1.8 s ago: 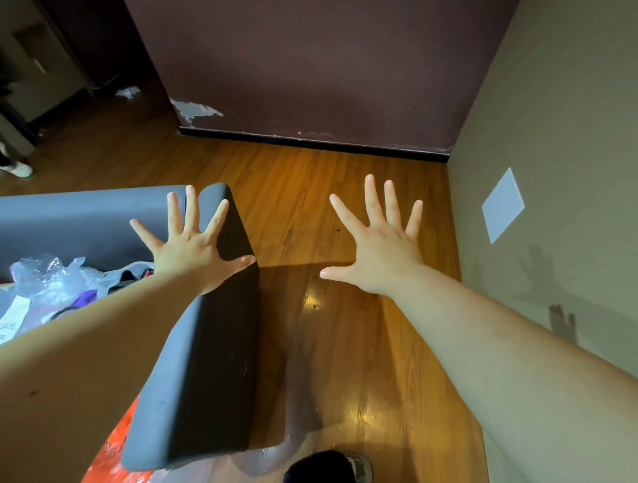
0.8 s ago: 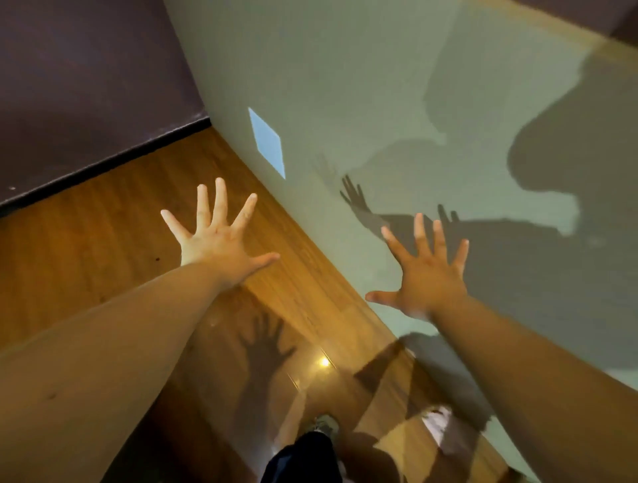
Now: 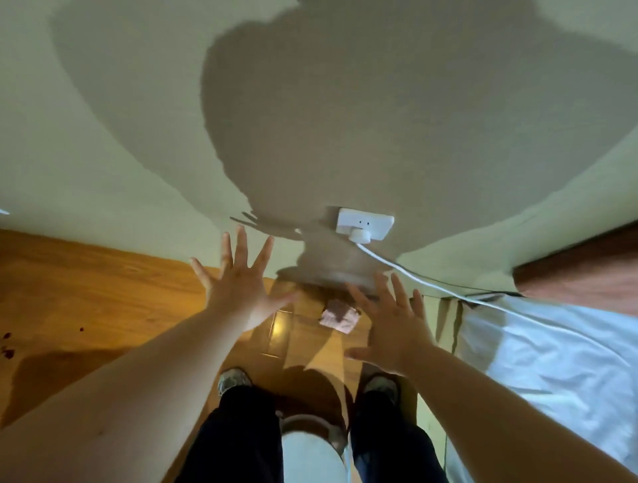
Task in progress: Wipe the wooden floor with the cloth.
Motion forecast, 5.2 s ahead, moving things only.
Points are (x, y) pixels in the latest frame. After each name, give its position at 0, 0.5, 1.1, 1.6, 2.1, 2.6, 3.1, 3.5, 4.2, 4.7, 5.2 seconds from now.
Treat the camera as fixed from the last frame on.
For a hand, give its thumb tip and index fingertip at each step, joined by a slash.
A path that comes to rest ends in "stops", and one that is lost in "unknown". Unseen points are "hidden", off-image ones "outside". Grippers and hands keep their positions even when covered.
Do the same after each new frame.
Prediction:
pink striped cloth: (340, 317) (337, 313) (323, 310) (316, 305) (376, 310) (396, 317) (378, 328) (298, 358) (343, 340) (324, 353) (367, 340)
left hand: (300, 287)/(268, 230) (313, 309)/(304, 280) (305, 309)/(301, 291) (301, 312)/(299, 291) (299, 318)/(297, 294) (296, 334)/(298, 309) (297, 328)/(300, 303) (303, 318)/(304, 296) (307, 336)/(304, 313) (305, 351)/(305, 329) (308, 331)/(310, 310)
right hand: (341, 349)/(352, 280) (333, 319)/(337, 302) (312, 316)/(313, 300) (315, 313)/(315, 302) (359, 311)/(370, 301) (377, 326)/(390, 321) (365, 336)/(375, 325) (309, 359)/(305, 345) (341, 352)/(344, 341) (326, 369)/(331, 354) (355, 346)/(366, 337)

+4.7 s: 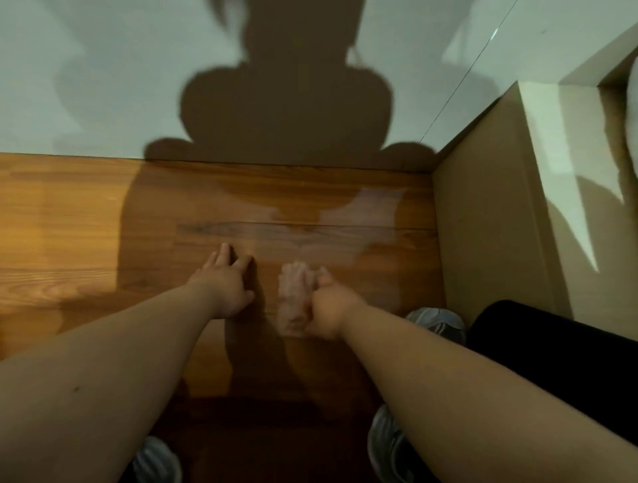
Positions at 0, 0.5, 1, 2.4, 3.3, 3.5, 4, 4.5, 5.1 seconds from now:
pink striped cloth: (297, 299) (363, 256) (396, 252) (300, 420) (325, 447) (257, 419) (276, 479) outside (304, 482)
left hand: (253, 291)/(248, 250) (253, 251)/(252, 209) (237, 287)/(233, 248) (257, 357)/(249, 318) outside/(354, 453) (257, 425)/(260, 384) outside/(319, 471) outside outside
right hand: (303, 316)/(308, 288) (356, 261)/(373, 245) (382, 256)/(392, 241) (319, 403)/(319, 385) (349, 304)/(342, 303) (323, 296)/(324, 276) (311, 340)/(308, 295) (283, 341)/(278, 296) (340, 326)/(335, 286)

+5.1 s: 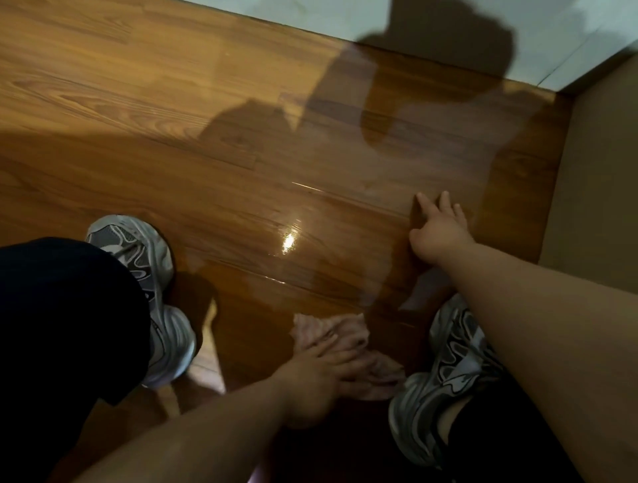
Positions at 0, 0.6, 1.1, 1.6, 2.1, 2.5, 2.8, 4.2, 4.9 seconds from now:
pink striped cloth: (344, 355) (331, 233) (233, 222) (293, 300) (298, 400) (201, 272) (300, 378) (207, 189) (158, 170)
left hand: (339, 390)/(373, 379) (347, 260)/(369, 231) (257, 238)/(257, 203) (280, 326)/(317, 308) (266, 419)/(305, 416) (224, 302)/(232, 265) (276, 409)/(312, 393) (206, 212)/(203, 184) (177, 179)/(158, 164)
right hand: (416, 231)/(421, 192) (411, 234)/(418, 196) (408, 230)/(416, 197) (424, 255)/(413, 209) (399, 274)/(385, 230) (391, 266)/(387, 229) (383, 272)/(387, 231) (332, 161)/(347, 131) (326, 162)/(335, 131)

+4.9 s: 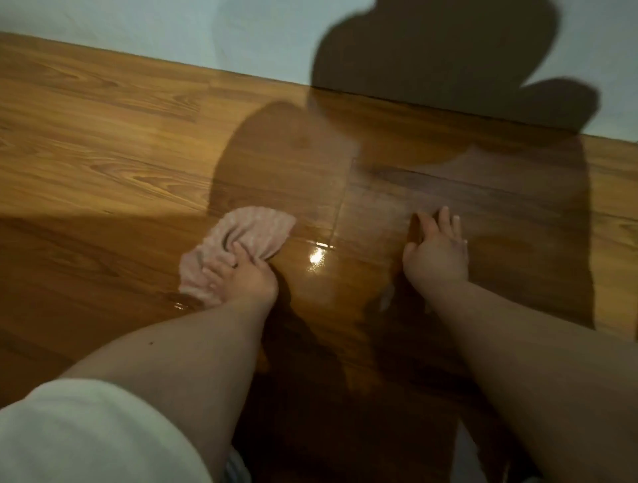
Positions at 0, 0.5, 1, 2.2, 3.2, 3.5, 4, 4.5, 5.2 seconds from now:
pink striped cloth: (234, 249) (291, 215) (388, 283) (468, 234) (378, 143) (333, 166) (347, 133) (307, 156) (346, 113)
left hand: (254, 258)/(232, 241) (308, 238)/(307, 210) (378, 300)/(399, 277) (292, 256)/(294, 258) (265, 235)/(243, 177) (262, 236)/(244, 174) (260, 237)/(242, 175) (316, 199)/(312, 166) (350, 136)/(366, 110)
right hand: (413, 241)/(419, 206) (410, 217)/(414, 185) (437, 250)/(437, 218) (427, 247)/(438, 228) (375, 151)/(366, 139) (314, 200)/(299, 183) (328, 167)/(318, 135) (397, 144)/(418, 121) (380, 143)/(396, 119)

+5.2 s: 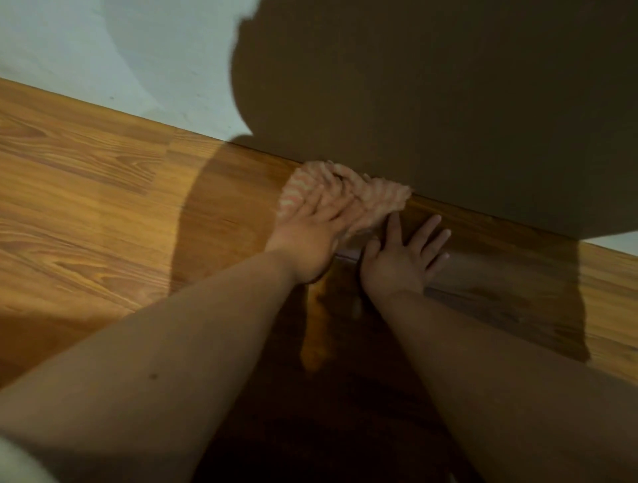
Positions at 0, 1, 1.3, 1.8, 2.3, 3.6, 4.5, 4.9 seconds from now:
pink striped cloth: (337, 201) (316, 287) (93, 335) (239, 413) (188, 436) outside outside (163, 456)
left hand: (341, 230)/(360, 199) (323, 333)/(344, 299) (126, 336)/(108, 306) (242, 448)/(253, 410) (226, 452)/(211, 395) outside/(74, 477) outside outside/(178, 449)
right hand: (376, 238)/(394, 208) (376, 238)/(394, 205) (392, 267)/(399, 237) (318, 319)/(323, 282) (296, 332)/(306, 295) (307, 457)/(283, 395) (266, 450)/(260, 390) (380, 371)/(380, 324)

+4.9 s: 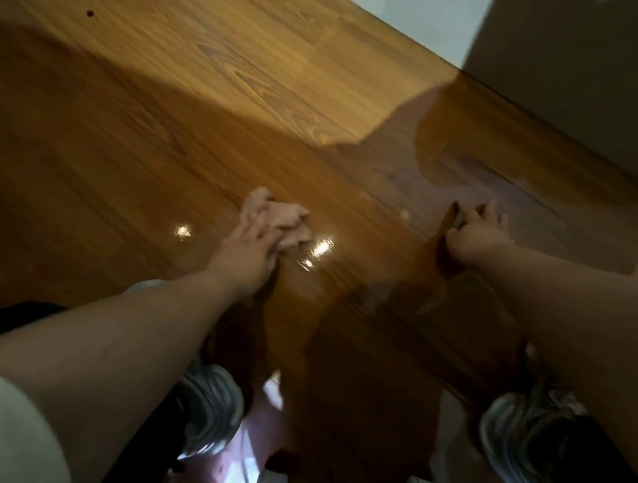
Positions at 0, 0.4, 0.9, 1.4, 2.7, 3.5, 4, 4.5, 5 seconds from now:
pink striped cloth: (273, 221) (396, 322) (303, 180) (382, 188) (371, 84) (494, 133) (400, 200) (618, 220) outside
left hand: (274, 248)/(280, 226) (363, 344)/(401, 330) (331, 204)/(336, 169) (295, 174)/(289, 119) (285, 180)/(257, 121) (301, 174)/(284, 130) (353, 209)/(346, 182) (400, 205)/(398, 181) (430, 218)/(429, 196)
right hand: (450, 227)/(460, 200) (469, 233)/(477, 211) (471, 194)/(464, 188) (368, 214)/(361, 185) (361, 100)/(349, 82) (475, 148)/(485, 124) (406, 234)/(379, 210) (574, 243)/(578, 242) outside

